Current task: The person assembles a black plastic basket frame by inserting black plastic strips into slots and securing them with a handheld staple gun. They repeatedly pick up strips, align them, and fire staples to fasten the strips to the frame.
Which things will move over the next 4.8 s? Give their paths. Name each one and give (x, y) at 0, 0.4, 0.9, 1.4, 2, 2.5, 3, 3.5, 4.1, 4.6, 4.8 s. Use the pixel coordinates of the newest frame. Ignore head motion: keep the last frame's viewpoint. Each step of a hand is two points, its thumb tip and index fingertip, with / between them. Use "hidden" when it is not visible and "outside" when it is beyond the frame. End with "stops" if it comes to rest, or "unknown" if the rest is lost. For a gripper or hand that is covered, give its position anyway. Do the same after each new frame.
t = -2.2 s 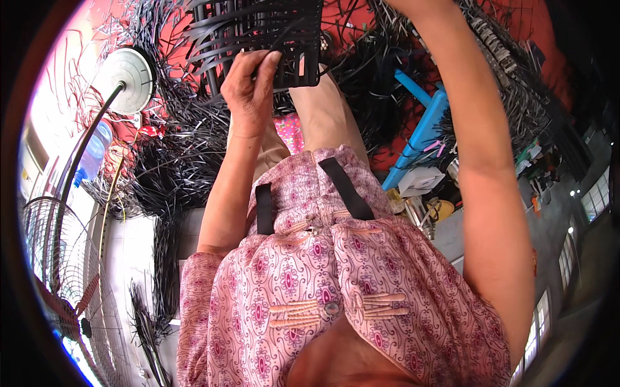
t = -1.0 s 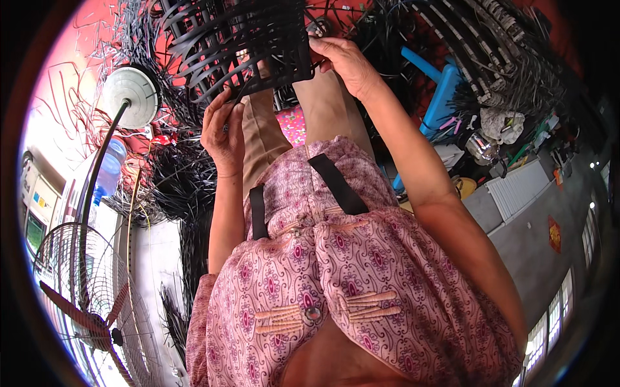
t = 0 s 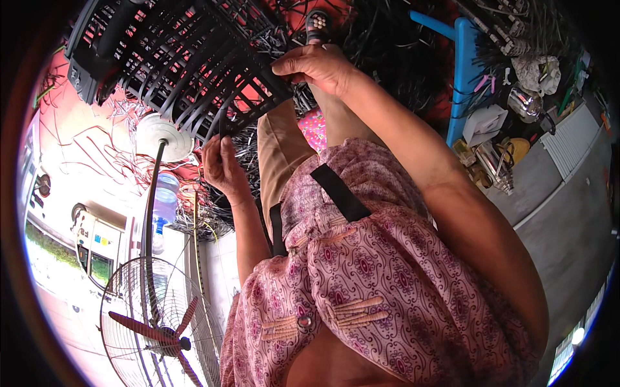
gray and red staple gun: (100, 50) (100, 50) (100, 50) (100, 50) (108, 76) outside (338, 109) (332, 110) (329, 107) stops
black plastic strip: (247, 97) (240, 96) (237, 98) (248, 117) (257, 103) (273, 91) (271, 88) stops
left hand: (225, 139)/(224, 136) (220, 143)/(220, 141) (224, 148)/(221, 146) (229, 152)/(221, 149) (251, 115)/(243, 112) (257, 92)/(252, 94) (260, 90)/(255, 93) stops
right hand: (274, 68)/(270, 67) (268, 75)/(266, 74) (268, 74)/(265, 74) outside (123, 22)/(106, 21) (378, 64)/(381, 39) (361, 127)/(342, 86) (358, 125)/(338, 86) (356, 123)/(335, 85) (354, 125)/(331, 89) (359, 119)/(334, 90)

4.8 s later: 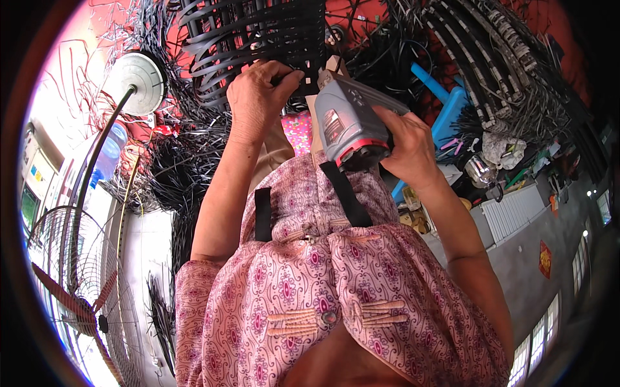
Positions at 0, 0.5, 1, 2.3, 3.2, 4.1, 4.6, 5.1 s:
gray and red staple gun: (352, 119) (366, 119) (372, 125) (350, 123) hidden hidden hidden hidden
black plastic strip: (308, 76) (312, 77) (312, 76) (309, 74) (319, 74) (322, 74) (314, 73) hidden
left hand: (298, 77)/(288, 75) (301, 84)/(290, 73) (306, 80)/(284, 65) (305, 79)/(284, 64) (312, 78)/(289, 63) (318, 83)/(301, 69) (311, 83)/(298, 69) (264, 85)/(260, 73)
right hand: (375, 139)/(372, 107) (378, 141)/(382, 111) (378, 146)/(387, 116) (371, 145)/(371, 112) unknown

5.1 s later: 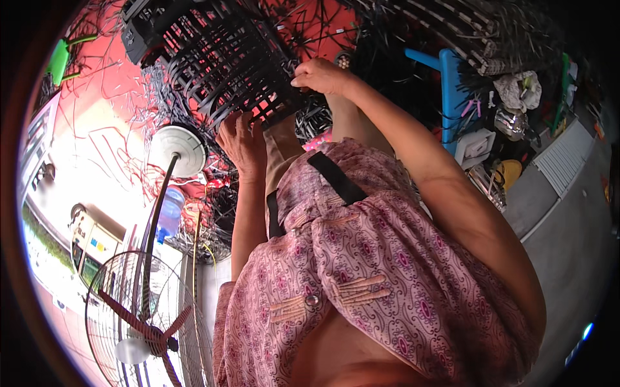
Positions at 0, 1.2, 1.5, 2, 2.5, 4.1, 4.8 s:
bunch of black plastic strips: hidden hidden hidden (462, 79) (468, 98) (392, 252) (420, 180)
left hand: (258, 120)/(250, 113) (310, 131)/(303, 127) (297, 142)/(291, 139) (287, 145)/(282, 143) (289, 146)/(284, 144) (375, 258)/(379, 242) (368, 198)/(385, 191)
right hand: (294, 83)/(300, 83) (523, 88)/(522, 85) (478, 82)/(476, 85) (473, 71)/(469, 74) (484, 85)/(481, 82) (426, 263)/(419, 238) unknown

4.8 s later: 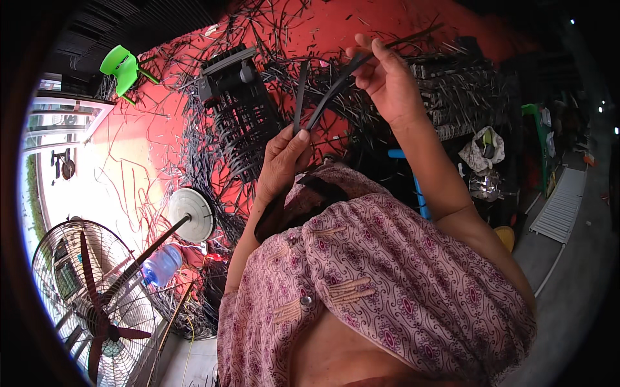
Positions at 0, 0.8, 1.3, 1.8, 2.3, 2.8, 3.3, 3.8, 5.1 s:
bunch of black plastic strips: (315, 108) (255, 137) (260, 149) (273, 140) (275, 144) (301, 134) (300, 134) (290, 139) (291, 148)
left hand: (301, 131)/(314, 139) (255, 133)/(276, 120) (252, 142)/(271, 151) (279, 153)/(304, 163) (283, 156)/(309, 162) (297, 166)/(311, 191) (298, 161)/(309, 188) (283, 151)/(301, 157) (291, 156)/(301, 179)
right hand: (377, 44)/(357, 41) (294, 159)/(292, 172) (279, 160)/(288, 163) (282, 122)/(283, 124) (293, 117)/(280, 109) (313, 90)/(297, 87) (313, 87)/(297, 91) (324, 84)/(310, 90) (275, 137)/(267, 129)

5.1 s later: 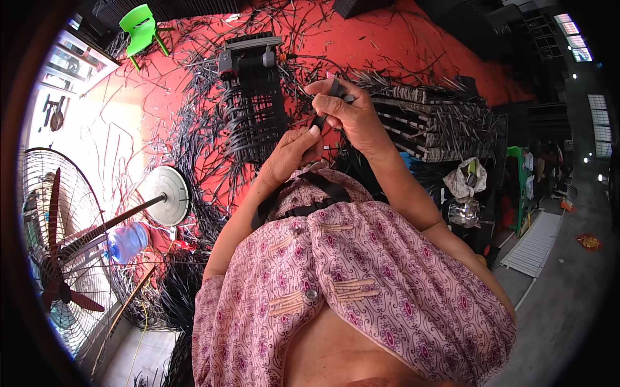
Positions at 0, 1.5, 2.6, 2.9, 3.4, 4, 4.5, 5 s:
gray and red staple gun: (248, 56) (248, 56) (248, 56) (248, 56) (248, 56) hidden hidden (333, 111)
bunch of black plastic strips: (322, 116) (315, 105) (294, 158) (254, 159) (79, 301) (257, 151) (263, 151) (285, 147)
left hand: (316, 127)/(318, 152) (302, 115)/(309, 129) (292, 158)/(318, 171) (244, 155)/(265, 164) (85, 294)/(84, 289) (249, 154)/(248, 158) (255, 149)/(250, 161) (277, 147)/(275, 153)
right hand: (319, 96)/(309, 91) (334, 79)/(306, 95) (305, 159)/(295, 155) (257, 175)/(240, 163) (267, 61)/(264, 54) (256, 74)/(259, 60) (254, 59)/(257, 53) (338, 135)/(343, 134)

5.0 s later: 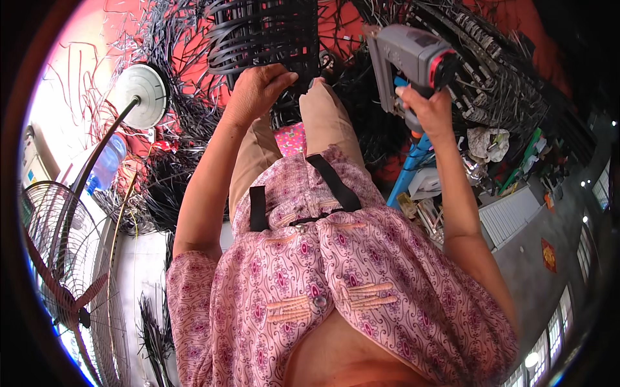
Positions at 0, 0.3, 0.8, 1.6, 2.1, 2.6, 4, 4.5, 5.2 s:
gray and red staple gun: (412, 60) (387, 92) (353, 103) (341, 101) (338, 99) (338, 97) (376, 95) (358, 106) (345, 108)
left hand: (292, 77)/(286, 80) (296, 72)/(283, 77) (296, 67)/(280, 72) (300, 67)/(285, 72) (300, 67)/(285, 72) (300, 68)/(288, 69) (284, 66)/(280, 68) (298, 67)/(284, 74) (302, 71)/(290, 73)
right hand: (399, 89)/(404, 85) (382, 123)/(387, 117) (363, 124)/(367, 96) (352, 120)/(357, 90) (354, 118)/(354, 88) (355, 114)/(356, 91) (369, 123)/(377, 110) (363, 125)/(370, 101) (352, 125)/(359, 102)

